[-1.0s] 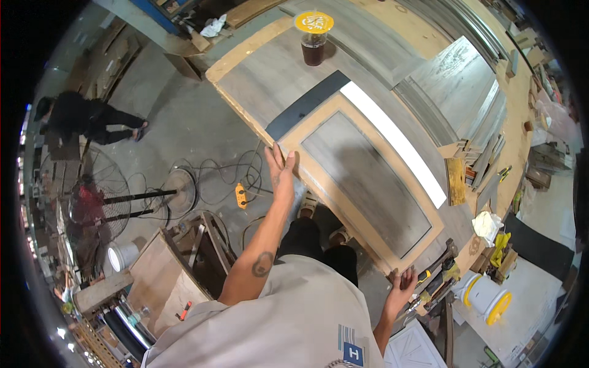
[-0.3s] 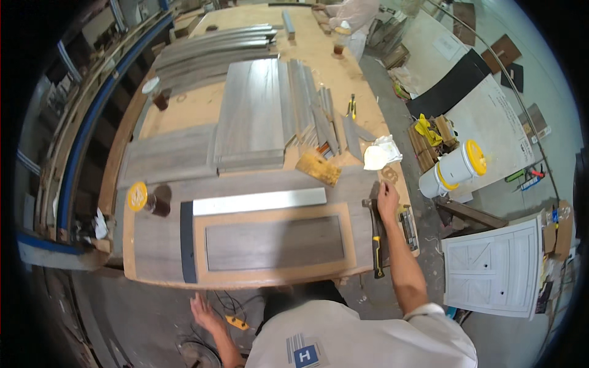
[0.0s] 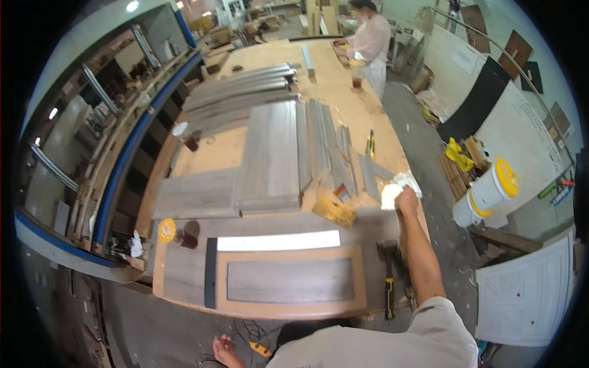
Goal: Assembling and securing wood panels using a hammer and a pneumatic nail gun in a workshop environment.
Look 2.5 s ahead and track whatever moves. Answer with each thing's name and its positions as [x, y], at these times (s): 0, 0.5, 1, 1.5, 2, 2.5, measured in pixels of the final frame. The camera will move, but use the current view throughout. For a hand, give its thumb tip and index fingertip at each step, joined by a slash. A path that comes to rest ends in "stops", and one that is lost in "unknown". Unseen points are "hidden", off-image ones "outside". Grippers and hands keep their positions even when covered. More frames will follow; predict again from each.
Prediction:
plastic bag of cream-colored glue: [392, 195] [396, 194] [377, 219] [308, 322] [298, 328] [265, 291]
left hand: [215, 338]/[215, 334] [227, 317]/[227, 313] [211, 300]/[214, 293] [208, 299]/[214, 292] [200, 292]/[206, 283] [175, 283]/[178, 281]
right hand: [405, 196]/[407, 192] [401, 191]/[401, 189] [430, 194]/[386, 161] [344, 275]/[304, 286] [329, 326]/[329, 267] [297, 267]/[282, 249]

